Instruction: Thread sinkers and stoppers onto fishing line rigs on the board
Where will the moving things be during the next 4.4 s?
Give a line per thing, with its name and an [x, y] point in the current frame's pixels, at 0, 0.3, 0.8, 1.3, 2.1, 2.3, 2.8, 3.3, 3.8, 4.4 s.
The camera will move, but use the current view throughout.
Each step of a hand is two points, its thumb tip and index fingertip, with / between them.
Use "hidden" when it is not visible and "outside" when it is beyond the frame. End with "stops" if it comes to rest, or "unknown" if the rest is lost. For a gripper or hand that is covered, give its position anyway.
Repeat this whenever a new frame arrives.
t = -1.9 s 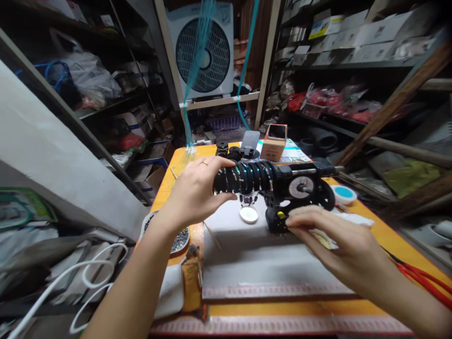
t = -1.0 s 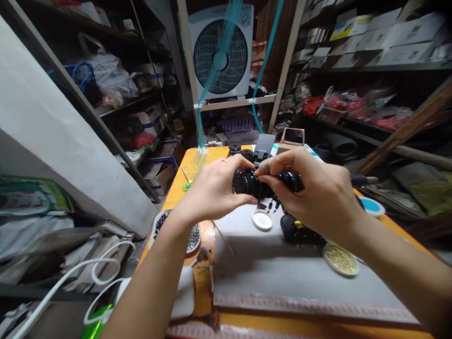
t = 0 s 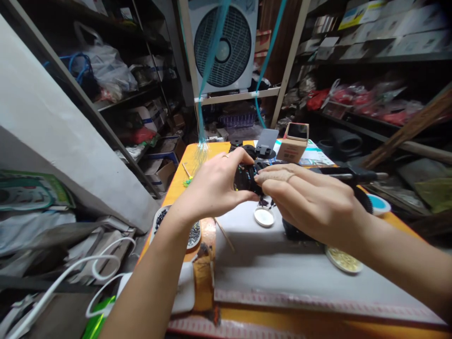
long stack of black foam line spools: [242, 177] [245, 176] [263, 177] [258, 176] [268, 171] [268, 172] [268, 172] [263, 180] [268, 174] [264, 178]
left hand: [255, 192]/[252, 170] [253, 193]/[251, 169] [273, 194]/[278, 160] [282, 195]/[288, 164] [291, 193]/[287, 162] [291, 193]/[288, 163] [289, 193]/[289, 164] [306, 135]/[290, 156] [298, 192]/[295, 154] [262, 191]/[287, 157]
right hand: [270, 188]/[263, 196] [294, 217]/[264, 207] [309, 243]/[307, 243] [326, 240]/[322, 246] [321, 161]/[320, 166] [315, 164]/[313, 171] [321, 168]/[311, 177] [322, 194]/[305, 192] [351, 232]/[322, 214] [337, 256]/[335, 260]

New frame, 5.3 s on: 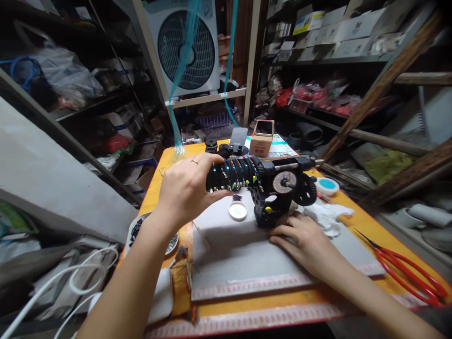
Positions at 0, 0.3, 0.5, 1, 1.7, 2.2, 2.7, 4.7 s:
long stack of black foam line spools: [221, 176] [220, 175] [219, 177] [216, 174] [214, 177] [213, 177] [211, 177] [227, 177]
left hand: [229, 189]/[219, 164] [225, 188]/[218, 165] [224, 188]/[219, 165] [227, 190]/[219, 166] [224, 190]/[221, 165] [225, 190]/[218, 166] [223, 188]/[218, 168] [237, 190]/[245, 154]
right hand: [274, 236]/[273, 238] [277, 239]/[276, 241] [280, 236]/[272, 239] [278, 238]/[264, 240] [231, 165]/[233, 161] [229, 171]/[232, 169] [231, 173]/[230, 183] unknown

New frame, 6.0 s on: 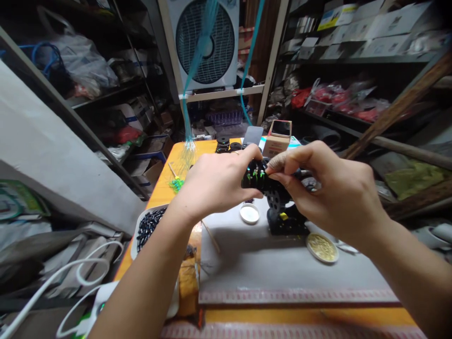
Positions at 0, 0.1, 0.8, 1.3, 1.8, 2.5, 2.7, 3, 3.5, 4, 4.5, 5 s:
right hand: [278, 174]/[285, 175] [279, 176]/[287, 178] [276, 180]/[284, 187] [280, 202]/[270, 198] [296, 236]/[296, 240] [308, 243]/[304, 243] [304, 246]/[303, 244] [297, 243]/[295, 247] [278, 172]/[283, 167] [266, 165]/[274, 162] [268, 169]/[283, 173] [273, 173]/[267, 183]

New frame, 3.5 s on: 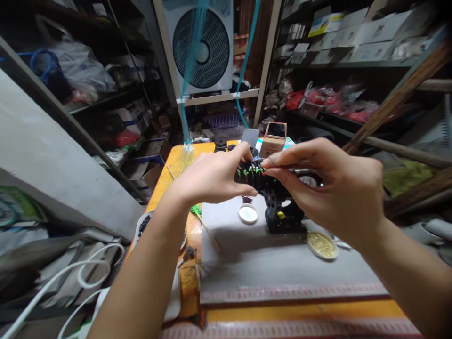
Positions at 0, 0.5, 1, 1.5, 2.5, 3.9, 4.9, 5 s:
left hand: [254, 190]/[250, 164] [253, 190]/[247, 167] [254, 191]/[247, 167] [252, 191]/[248, 167] [253, 187]/[250, 165] [269, 187]/[268, 159] stops
right hand: [273, 172]/[276, 167] [261, 165]/[268, 162] [264, 170]/[277, 173] [268, 173]/[262, 182] [269, 194]/[257, 191] [311, 212]/[309, 208] [293, 161]/[288, 167] [293, 162]/[286, 166]

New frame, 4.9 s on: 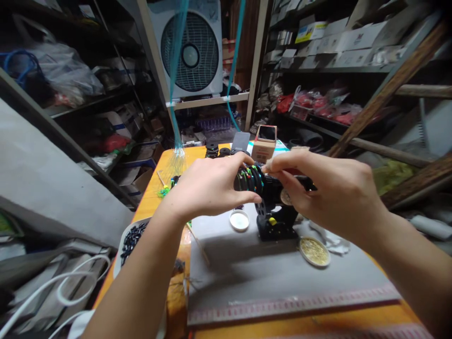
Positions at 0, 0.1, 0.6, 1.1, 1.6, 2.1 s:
long stack of black foam line spools: [235, 181] [235, 181] [235, 181] [234, 180] [234, 181] [213, 189]
left hand: [258, 197]/[252, 167] [258, 197]/[253, 167] [258, 197]/[254, 169] [257, 196]/[254, 168] [257, 196]/[253, 168] [218, 174]/[224, 156]
right hand: [279, 169]/[274, 176] [279, 170]/[273, 176] [281, 178]/[269, 182] [280, 190]/[265, 186] [278, 187]/[265, 182] [328, 197]/[329, 165]

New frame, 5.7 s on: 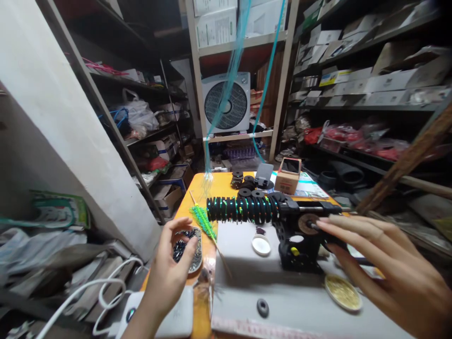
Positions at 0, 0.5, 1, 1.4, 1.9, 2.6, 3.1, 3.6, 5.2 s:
long stack of black foam line spools: [242, 208] [237, 209] [152, 187] [223, 145] [224, 158] [229, 167] [228, 165] [230, 165] [225, 163]
left hand: [192, 236]/[188, 223] [208, 225]/[204, 210] [134, 193]/[121, 184] [217, 145]/[218, 133] [224, 152]/[223, 148] [234, 160]/[234, 155] [225, 161]/[224, 154] [233, 167]/[232, 165] [237, 182]/[242, 175]
right hand: [336, 248]/[321, 224] [276, 221]/[265, 194] [177, 196]/[180, 184] [226, 155]/[227, 152] [225, 166]/[226, 164] [230, 173]/[231, 174] [233, 181]/[233, 178] [232, 182]/[232, 178] unknown

